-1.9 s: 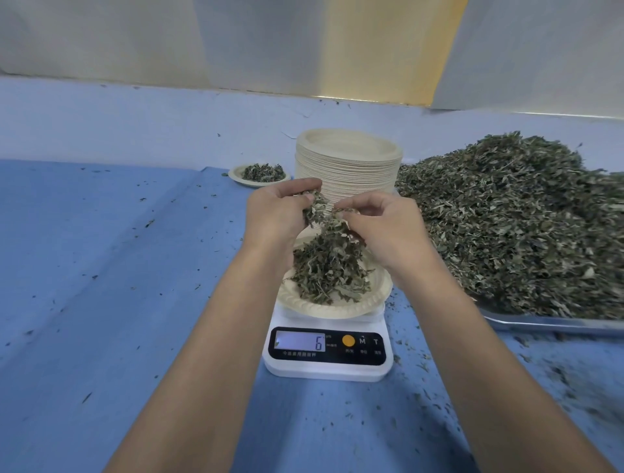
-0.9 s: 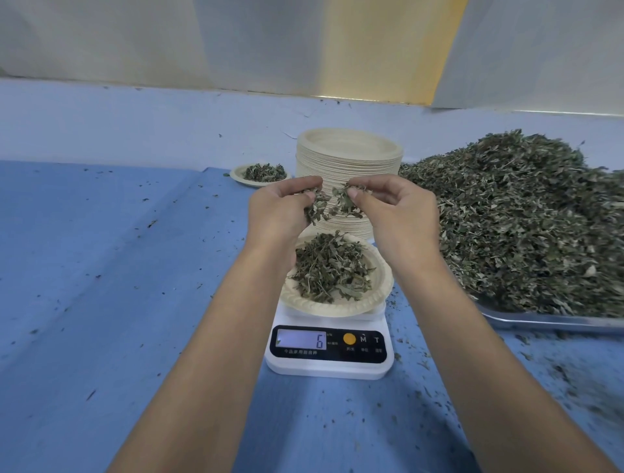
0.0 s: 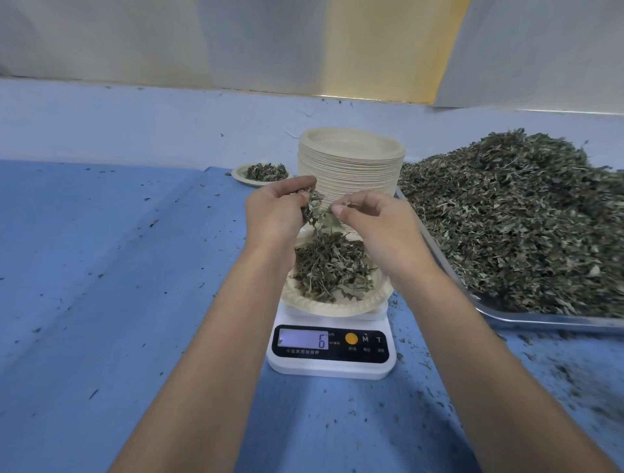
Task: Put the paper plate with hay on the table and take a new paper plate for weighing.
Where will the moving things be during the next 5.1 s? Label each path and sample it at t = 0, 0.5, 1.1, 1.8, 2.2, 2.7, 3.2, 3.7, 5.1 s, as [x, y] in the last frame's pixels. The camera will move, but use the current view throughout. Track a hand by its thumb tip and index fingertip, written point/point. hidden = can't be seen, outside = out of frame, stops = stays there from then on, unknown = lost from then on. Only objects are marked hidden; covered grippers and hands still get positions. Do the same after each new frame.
beige paper plate: [337, 274] [337, 274] [337, 274] [337, 274] [337, 274] [337, 274] [337, 274] [337, 274] [256, 228]
small tuft of hay: [316, 209] [321, 204] [318, 206] [362, 194] [470, 215] [485, 230] hidden hidden hidden
left hand: [304, 200]/[316, 181] [305, 200]/[317, 182] [312, 197]/[323, 180] [358, 183]/[373, 165] [460, 215]/[475, 200] [485, 199]/[507, 210] [447, 201]/[467, 198] [280, 189]/[298, 185] [218, 223]/[218, 207]
right hand: [333, 202]/[331, 205] [351, 186]/[350, 185] [336, 201]/[337, 190] [365, 188]/[367, 176] [470, 216]/[474, 205] [495, 236]/[487, 222] [452, 221]/[435, 214] [395, 229]/[381, 217] [318, 197]/[305, 189]

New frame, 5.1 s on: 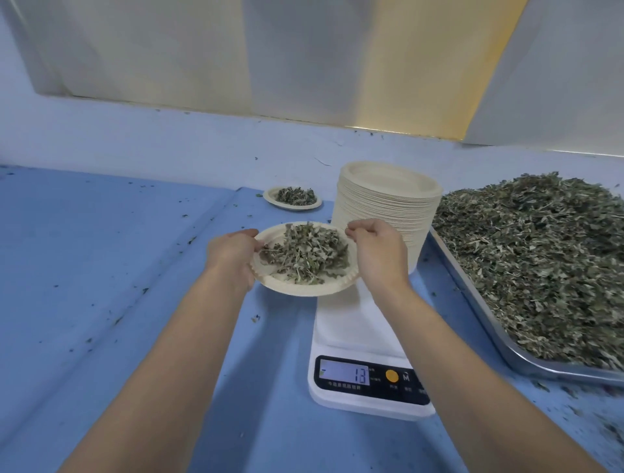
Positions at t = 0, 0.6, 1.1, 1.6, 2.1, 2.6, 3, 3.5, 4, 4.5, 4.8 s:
beige paper plate: [305, 258] [265, 238] [272, 221] [275, 220] stops
beige paper plate: [391, 181] [391, 181] [391, 181] [391, 181] [391, 181] [384, 177] [389, 177] [395, 146] [375, 188] [383, 289] [369, 302]
left hand: [260, 247]/[259, 231] [238, 246]/[223, 242] [251, 221]/[261, 220] [260, 219]/[267, 217] [273, 222]/[281, 215] [309, 201]/[327, 189] [315, 200]/[333, 191] [330, 199]/[343, 191] [327, 198]/[327, 211] [325, 251]/[325, 265] [314, 270]/[316, 270]
right hand: [358, 229]/[346, 221] [281, 260]/[274, 269] [282, 245]/[287, 242] [289, 244]/[294, 246] [295, 230]/[296, 225] [384, 180]/[375, 181] [392, 185]/[377, 182] [396, 181]/[384, 170] [398, 205]/[408, 179] [425, 256]/[422, 255] [412, 274]/[418, 289]

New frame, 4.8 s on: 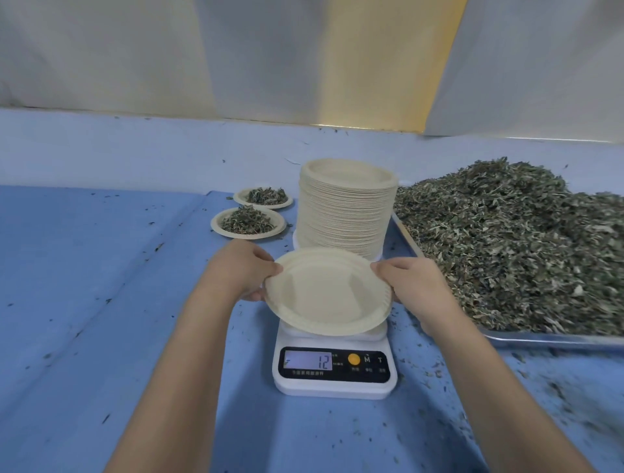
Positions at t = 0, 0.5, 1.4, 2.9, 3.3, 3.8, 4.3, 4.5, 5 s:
handful of hay: hidden hidden hidden [482, 255] [424, 214] [329, 240] [328, 249] [330, 265] [328, 271]
left hand: [277, 266]/[279, 265] [280, 269]/[275, 276] [426, 235]/[431, 243] [397, 235]/[417, 242] [357, 217]/[370, 225] [306, 203]/[345, 216] [302, 205]/[333, 218] [328, 204]/[335, 226] [313, 222]/[318, 227]
right hand: [371, 261]/[380, 275] [385, 272]/[390, 283] [458, 273]/[486, 231] [502, 234]/[494, 234] [445, 185]/[437, 182] [338, 208]/[329, 213] [330, 224]/[322, 224] [318, 234]/[308, 237] [312, 238]/[305, 233]

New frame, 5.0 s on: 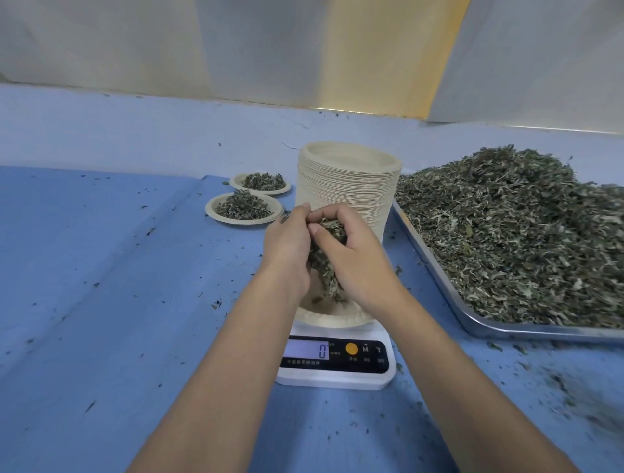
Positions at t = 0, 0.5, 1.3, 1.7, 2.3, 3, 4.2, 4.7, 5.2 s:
handful of hay: [327, 257] [322, 259] [290, 220] [302, 222] [304, 227] [294, 221] [337, 214] [327, 230] [335, 277]
left hand: [311, 206]/[317, 212] [292, 205]/[306, 210] [266, 191]/[281, 193] [282, 193]/[295, 194] [290, 200]/[303, 202] [281, 195]/[293, 197] [286, 203]/[308, 200] [275, 198]/[297, 196] [276, 201]/[298, 196]
right hand: [311, 222]/[303, 216] [322, 236]/[313, 223] [320, 228]/[327, 231] [319, 213]/[319, 199] [329, 218]/[325, 208] [344, 234]/[325, 222] [346, 209]/[344, 198] [337, 219]/[332, 213] [338, 220]/[329, 208]

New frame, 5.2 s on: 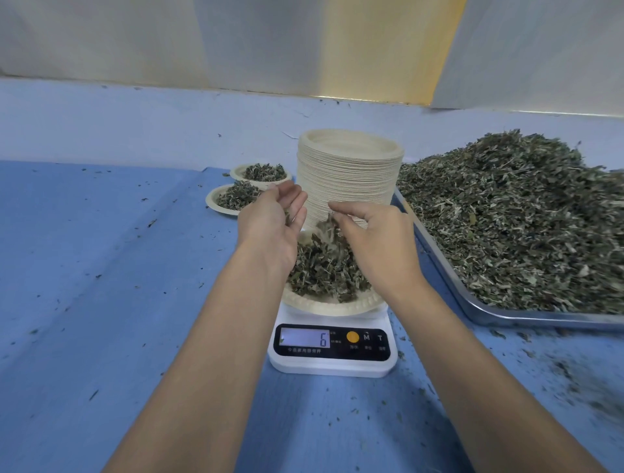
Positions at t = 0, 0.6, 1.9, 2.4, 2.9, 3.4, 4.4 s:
left hand: [275, 190]/[297, 184] [304, 175]/[323, 179] [353, 185]/[376, 185] [484, 218]/[495, 224] [507, 207]/[501, 202] [520, 219]/[501, 242] [369, 167]/[387, 169]
right hand: [338, 208]/[328, 196] [306, 213]/[305, 191] [357, 204]/[353, 194] [472, 238]/[463, 226] [503, 243]/[495, 219] [504, 236]/[494, 230] [408, 208]/[397, 191]

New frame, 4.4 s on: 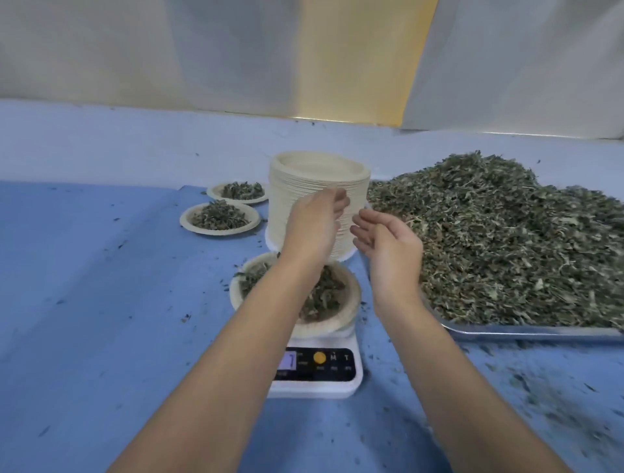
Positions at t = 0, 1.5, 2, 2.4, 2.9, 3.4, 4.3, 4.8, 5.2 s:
beige paper plate: [300, 295] [192, 264] [145, 266] [140, 261] stops
beige paper plate: [320, 167] [320, 167] [320, 167] [320, 167] [320, 167] [310, 166] [313, 137] [298, 196] [302, 268]
handful of hay: [312, 291] [194, 258] [150, 260] [139, 257] stops
left hand: [333, 190]/[351, 191] [172, 251]/[184, 237] [138, 264]/[114, 256] [141, 236]/[126, 248] [158, 233]/[143, 228] [230, 202]/[248, 192] [241, 196]/[252, 187] [231, 198]/[236, 207] [237, 251]/[240, 261]
right hand: [372, 228]/[360, 212] [291, 224]/[279, 211] [282, 231]/[268, 219] [282, 234]/[267, 222] [281, 238]/[264, 228] [310, 157]/[305, 163] [316, 152]/[302, 140] [312, 199]/[310, 174] [356, 238]/[350, 244]

